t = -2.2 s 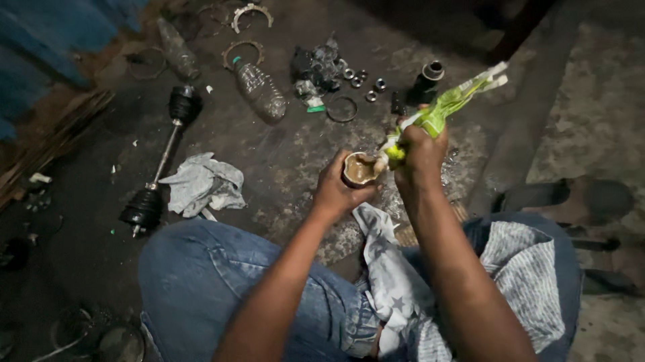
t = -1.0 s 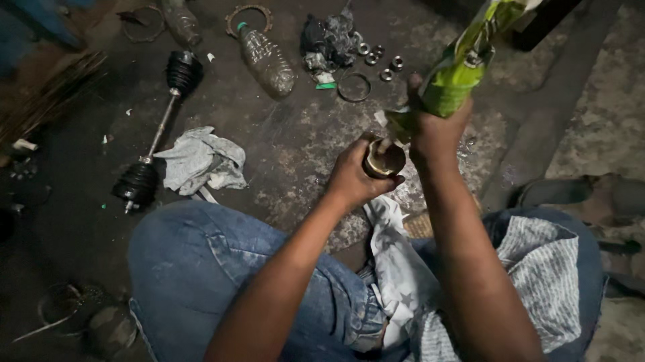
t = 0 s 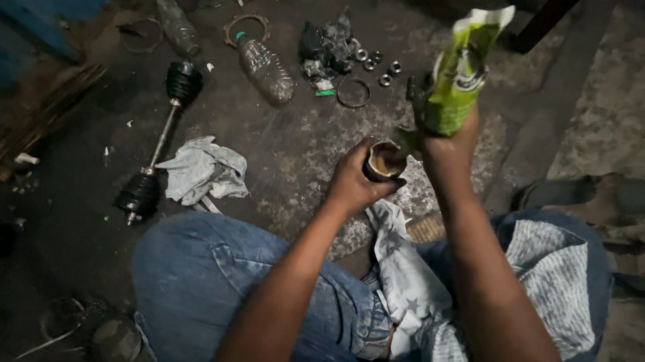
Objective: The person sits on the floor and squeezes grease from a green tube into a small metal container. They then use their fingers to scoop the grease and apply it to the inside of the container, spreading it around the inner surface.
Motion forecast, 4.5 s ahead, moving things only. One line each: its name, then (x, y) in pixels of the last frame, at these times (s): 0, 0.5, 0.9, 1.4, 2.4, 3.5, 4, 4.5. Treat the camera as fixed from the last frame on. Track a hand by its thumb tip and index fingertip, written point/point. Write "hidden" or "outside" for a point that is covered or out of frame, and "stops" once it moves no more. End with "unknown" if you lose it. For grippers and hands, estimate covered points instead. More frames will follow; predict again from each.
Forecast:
green grease tube: (451, 93) (433, 96) (438, 102) (419, 115) (396, 102) (373, 120) (453, 91) (443, 96)
small round metal container: (385, 162) (374, 156) (375, 163) (367, 170) hidden (368, 163) (365, 153) (376, 156)
left hand: (404, 184)/(383, 143) (395, 177)/(375, 134) (396, 187)/(376, 142) (332, 136)/(344, 114) (419, 59)/(424, 65) (386, 180)/(378, 152) (385, 177)/(370, 140) (393, 179)/(381, 144)
right hand: (416, 107)/(432, 90) (400, 117)/(408, 99) (402, 120)/(411, 104) (385, 132)/(393, 115) (372, 129)/(385, 114) (369, 133)/(378, 109) (412, 113)/(419, 103) (406, 110)/(412, 109)

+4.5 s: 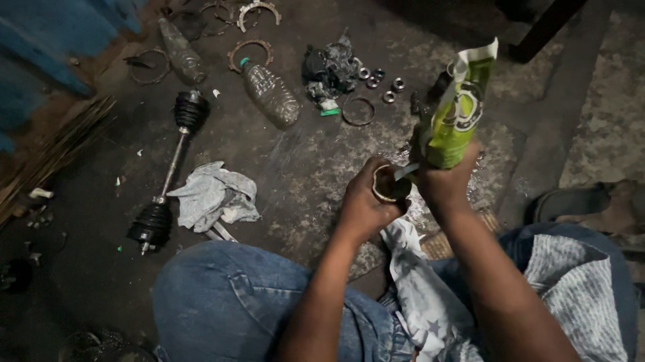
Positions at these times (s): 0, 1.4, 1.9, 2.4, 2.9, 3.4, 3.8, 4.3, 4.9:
green grease tube: (453, 123) (472, 136) (475, 127) (469, 123) (467, 130) (473, 130) (428, 122) (481, 114) (445, 114)
small round metal container: (391, 183) (393, 196) (391, 188) (385, 184) (387, 186) (385, 184) (386, 188) (392, 189) (391, 185)
right hand: (417, 137)/(423, 135) (436, 141)/(442, 146) (479, 129)/(440, 110) (457, 127)/(467, 95) (462, 99)/(476, 93) (453, 115)/(481, 98) (421, 133)/(420, 112) (464, 110)/(452, 124) (422, 147)/(433, 119)

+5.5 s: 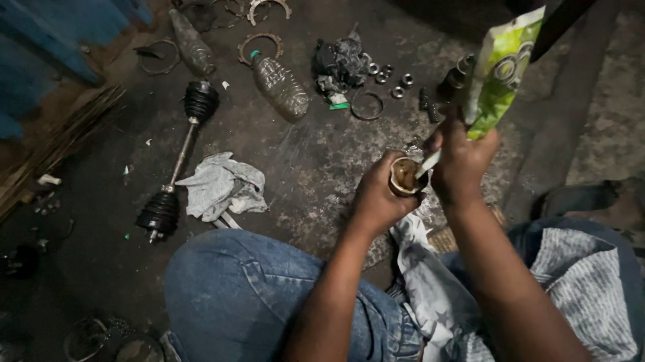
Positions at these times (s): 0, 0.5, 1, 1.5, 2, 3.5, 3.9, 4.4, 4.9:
green grease tube: (491, 96) (524, 96) (508, 108) (477, 112) (538, 99) (522, 107) (515, 121) (465, 113) (458, 151)
small round metal container: (407, 176) (402, 174) (402, 172) (401, 173) (399, 172) (403, 174) (404, 171) (404, 175) (393, 170)
right hand: (452, 117)/(448, 111) (479, 118)/(471, 119) (468, 134)/(464, 132) (455, 134)/(451, 135) (509, 106)/(516, 86) (468, 112)/(486, 111) (468, 124)/(478, 117) (444, 128)/(449, 132) (452, 154)/(450, 161)

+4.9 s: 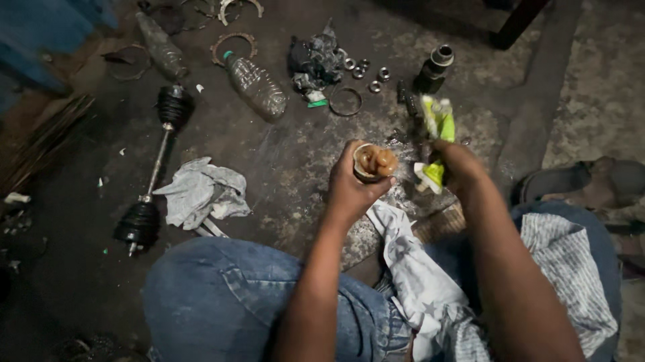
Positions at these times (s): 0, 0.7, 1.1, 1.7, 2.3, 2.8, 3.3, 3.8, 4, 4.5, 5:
green grease tube: (436, 141) (436, 149) (437, 146) (471, 126) (341, 141) stops
small round metal container: (371, 164) (369, 158) (364, 156) (361, 154) (351, 155) (347, 160) (354, 158) (363, 166) (362, 167) (363, 160) (360, 169)
left hand: (393, 181)/(372, 149) (392, 171)/(363, 141) (388, 169)/(356, 141) (385, 165)/(354, 138) (377, 163)/(343, 137) (352, 155)/(341, 150) (374, 166)/(344, 138) (381, 176)/(357, 147) (383, 177)/(362, 151) (380, 176)/(358, 142) (377, 179)/(357, 148)
right hand: (430, 143)/(430, 150) (401, 168)/(396, 141) (433, 157)/(465, 122) (475, 136)/(462, 129) (407, 139)/(393, 127) (345, 174)/(353, 132) (368, 220)/(364, 162) (423, 140)/(365, 136) (397, 146)/(355, 142) (456, 119)/(395, 113) (351, 207)/(352, 150)

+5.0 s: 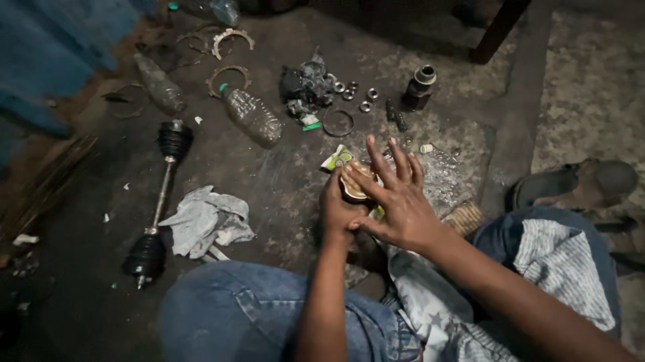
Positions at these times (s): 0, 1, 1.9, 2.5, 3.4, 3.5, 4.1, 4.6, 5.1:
right hand: (350, 222)/(348, 168) (404, 149)/(358, 153) (428, 137)/(362, 159) (373, 182)/(353, 154) (378, 213)/(380, 156) (356, 220)/(358, 165) (352, 220)/(360, 178) (419, 151)/(381, 140) (395, 146)/(369, 137)

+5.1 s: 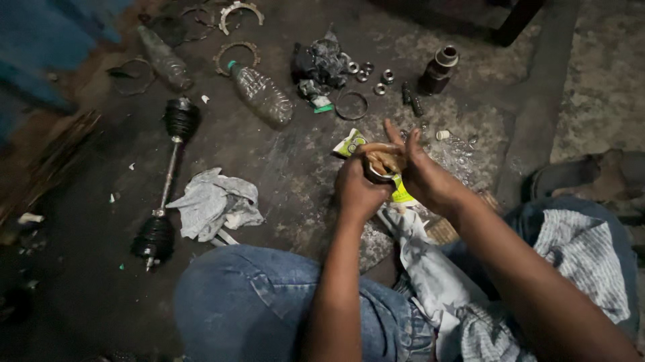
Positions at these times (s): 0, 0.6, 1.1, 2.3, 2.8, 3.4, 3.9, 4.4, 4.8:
left hand: (393, 179)/(378, 149) (395, 186)/(376, 154) (389, 182)/(372, 148) (378, 160)/(374, 148) (391, 173)/(369, 145) (389, 180)/(370, 145) stops
right hand: (418, 131)/(387, 123) (434, 125)/(372, 139) (482, 101)/(414, 136) (352, 193)/(360, 139) (368, 202)/(375, 163) (388, 155)/(368, 140) (379, 200)/(386, 154) (410, 177)/(406, 146) (374, 199)/(376, 149)

